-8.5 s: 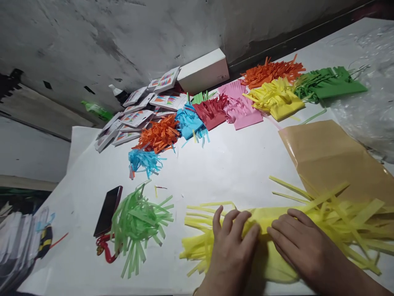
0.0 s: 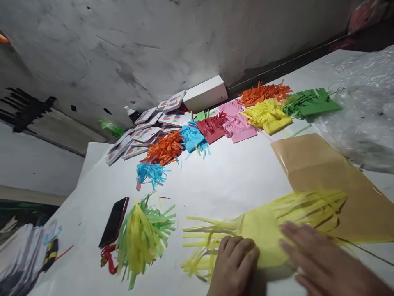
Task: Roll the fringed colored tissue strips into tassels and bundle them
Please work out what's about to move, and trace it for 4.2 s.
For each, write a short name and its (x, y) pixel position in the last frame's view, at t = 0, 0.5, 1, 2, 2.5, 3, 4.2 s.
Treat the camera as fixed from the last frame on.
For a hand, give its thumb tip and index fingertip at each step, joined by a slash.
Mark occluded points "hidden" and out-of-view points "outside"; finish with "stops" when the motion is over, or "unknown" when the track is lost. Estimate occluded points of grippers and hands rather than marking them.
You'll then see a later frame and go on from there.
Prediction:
yellow fringed tissue strip: (265, 236) (264, 241) (259, 236) (259, 240) (255, 246) (267, 243) (272, 245)
left hand: (254, 260)/(260, 254) (240, 243)/(246, 254) (237, 233)/(242, 245) (237, 235)/(241, 246) (251, 246)/(254, 256) (245, 241)/(248, 248) (250, 243)/(258, 248)
right hand: (314, 260)/(288, 245) (287, 241)/(288, 259) (288, 252)/(269, 245) (277, 229)/(267, 227) (271, 247)/(266, 260) (289, 235)/(284, 237) (292, 234)/(287, 241)

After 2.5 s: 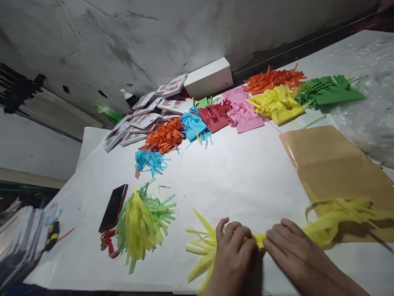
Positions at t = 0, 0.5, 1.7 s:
yellow fringed tissue strip: (260, 240) (272, 238) (276, 239)
left hand: (255, 240)/(258, 250) (248, 234)/(251, 241) (254, 237)/(262, 242)
right hand: (278, 243)/(270, 254) (296, 232)/(290, 233) (299, 229)/(293, 237)

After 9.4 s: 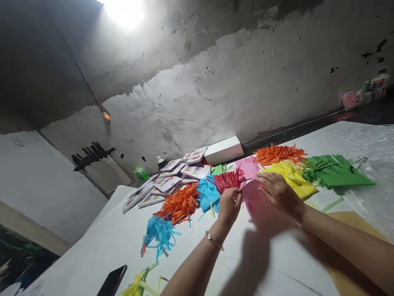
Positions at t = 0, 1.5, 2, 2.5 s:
stack of pink fringed tissue: (252, 193) outside outside outside
left hand: (244, 192)/(245, 197) outside outside outside
right hand: (260, 191)/(255, 184) outside outside outside

